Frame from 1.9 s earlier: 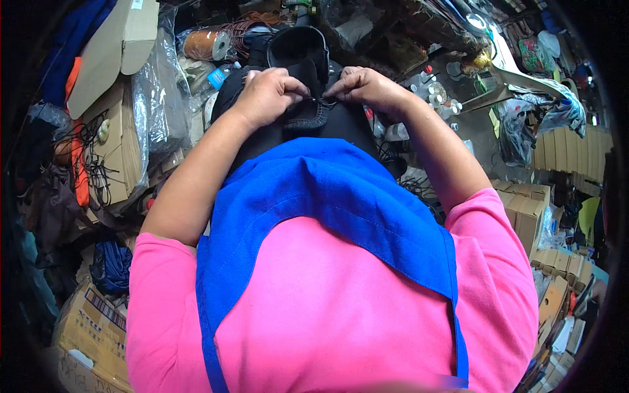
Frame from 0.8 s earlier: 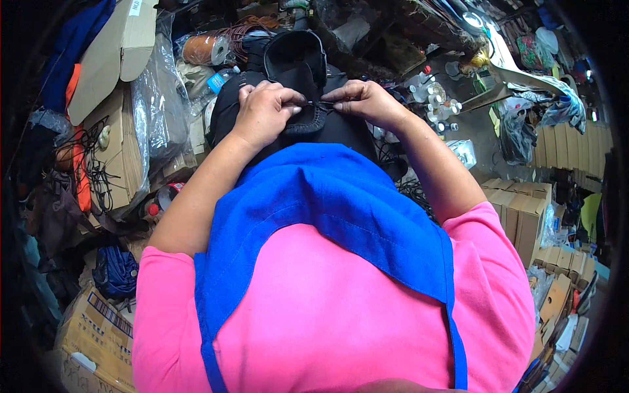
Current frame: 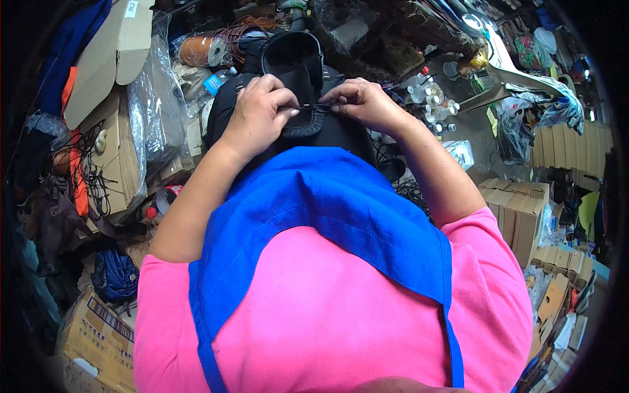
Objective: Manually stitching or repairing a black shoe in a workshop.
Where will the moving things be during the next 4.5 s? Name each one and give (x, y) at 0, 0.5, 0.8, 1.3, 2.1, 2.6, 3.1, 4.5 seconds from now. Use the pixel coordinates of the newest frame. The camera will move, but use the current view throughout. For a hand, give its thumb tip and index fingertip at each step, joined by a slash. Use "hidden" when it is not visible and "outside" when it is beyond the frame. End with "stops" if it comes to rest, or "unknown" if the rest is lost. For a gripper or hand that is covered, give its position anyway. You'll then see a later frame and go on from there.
black stitching thread: (322, 108) (322, 107) (319, 108) (315, 105) (325, 105) (323, 104) (336, 107) (328, 101)
left hand: (291, 108)/(292, 102) (291, 107)/(293, 98) (293, 115)/(293, 105) (305, 114)/(301, 105) (291, 112)/(293, 106) (303, 107)/(301, 101) (303, 108)/(300, 102) (249, 122)/(254, 119)
right hand: (334, 107)/(324, 100) (334, 110)/(323, 99) (329, 110)/(320, 102) (323, 103)/(323, 99) (334, 108)/(334, 101) (330, 107)/(330, 98) (365, 108)/(363, 103) (368, 97)/(359, 92)

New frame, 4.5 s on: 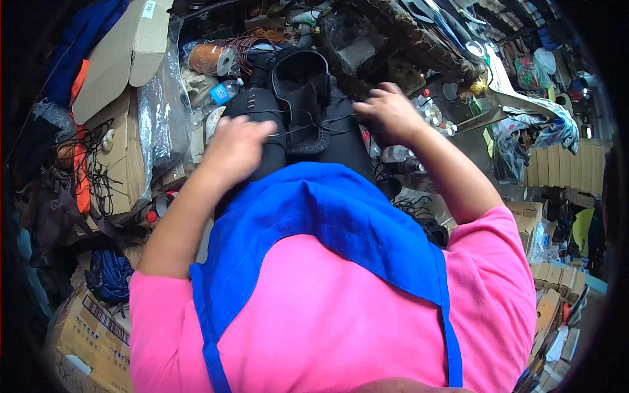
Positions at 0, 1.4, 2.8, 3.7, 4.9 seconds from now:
left hand: (256, 137)/(261, 135) (318, 114)/(319, 88) (308, 116)/(315, 101) (233, 65)/(236, 94) (306, 149)/(313, 131)
right hand: (369, 119)/(362, 114) (342, 118)/(336, 111) (330, 126)/(326, 123) (379, 137)/(386, 141) (358, 135)/(371, 134)

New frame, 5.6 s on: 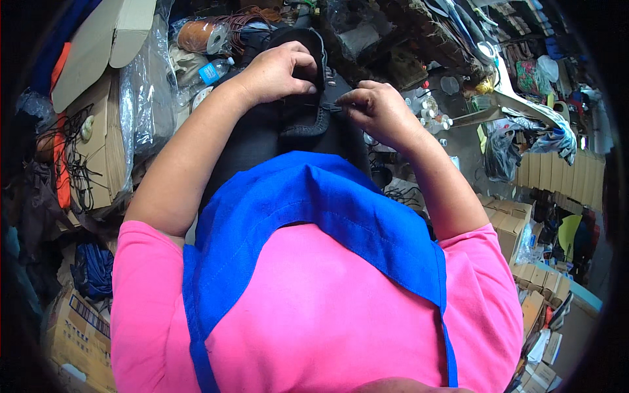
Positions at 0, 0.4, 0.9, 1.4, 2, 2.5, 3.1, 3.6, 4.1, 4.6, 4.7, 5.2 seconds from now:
black stitching thread: (329, 108) (322, 105) (320, 105) (320, 105) (322, 106) (321, 106) (326, 107) (307, 103) (318, 103) (326, 107) stops
left hand: (307, 89)/(309, 71) (313, 92)/(318, 82) (311, 93)/(320, 87) (312, 94)/(322, 88) (313, 97)/(321, 87) (310, 98)/(321, 89) (306, 101)/(320, 88) (261, 96)/(285, 79) (289, 105)/(295, 98) (286, 103)/(297, 97) (288, 104)/(299, 97) (298, 106)/(306, 99)
right hand: (349, 113)/(341, 102) (348, 110)/(339, 100) (347, 118)/(335, 103) (346, 109)/(336, 101) (344, 113)/(335, 102) (346, 109)/(334, 101) (338, 105)/(330, 101) (338, 115)/(330, 103) (346, 116)/(329, 105) (347, 108)/(329, 102) (345, 108)/(329, 102) (340, 113)/(326, 102)

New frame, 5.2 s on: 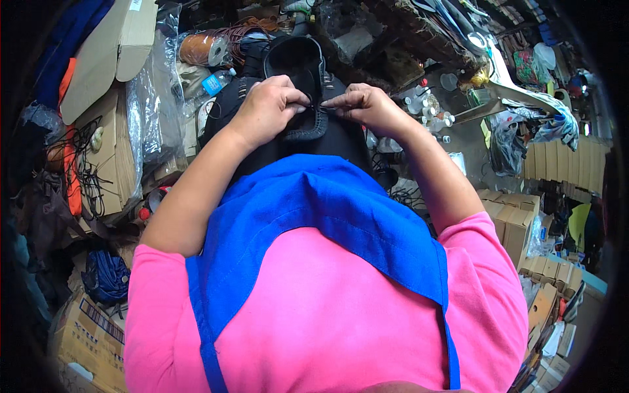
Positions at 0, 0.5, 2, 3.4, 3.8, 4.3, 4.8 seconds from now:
black stitching thread: (323, 109) (323, 106) (335, 107) (339, 98) (338, 101) (327, 104) (331, 99)
left hand: (298, 110)/(305, 104) (300, 114)/(298, 103) (302, 112)/(305, 104) (302, 112)/(304, 104) (302, 113)/(304, 105) (299, 108)/(300, 104) (254, 113)/(257, 109)
right hand: (339, 114)/(324, 105) (329, 112)/(324, 102) (348, 119)/(349, 116) (360, 93)/(362, 92) (355, 132)/(356, 122) (347, 105)/(341, 100) (387, 106)/(385, 100)

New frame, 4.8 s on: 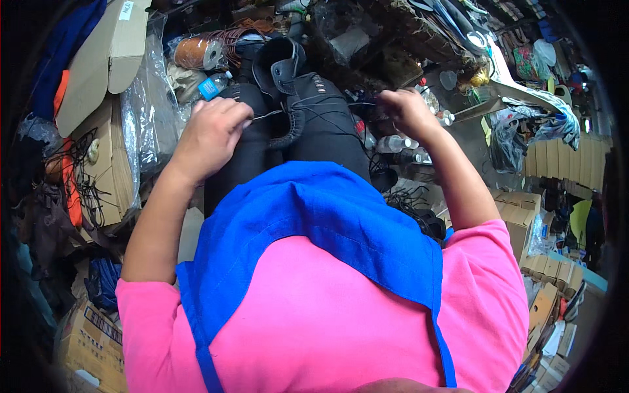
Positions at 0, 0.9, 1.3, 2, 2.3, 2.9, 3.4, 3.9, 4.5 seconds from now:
black stitching thread: (324, 104) (324, 105) (321, 93) (316, 103) (326, 117) (327, 123) (316, 116) stops
metal sewing needle: (262, 116) (280, 121) stops
left hand: (246, 123)/(249, 119) (265, 128)/(267, 122) stops
right hand: (383, 109)/(380, 103) (348, 109)/(355, 95) (338, 72)/(343, 69) (330, 105)/(328, 90) (344, 129)/(353, 122) (348, 130)/(350, 119) (323, 128)/(325, 114) (323, 121)/(327, 112) (329, 127)/(327, 114)

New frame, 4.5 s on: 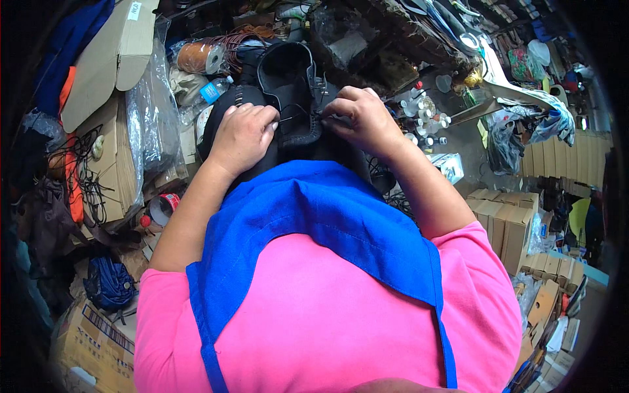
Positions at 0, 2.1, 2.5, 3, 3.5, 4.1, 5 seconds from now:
black stitching thread: (320, 114) (333, 96) (333, 116) (340, 99) (322, 101) stops
right hand: (330, 128)/(328, 115) (364, 78)/(363, 64) (359, 128)/(360, 126) (407, 75)/(403, 74) (342, 88)/(333, 81) (342, 78)/(334, 75) (342, 86)/(334, 87)

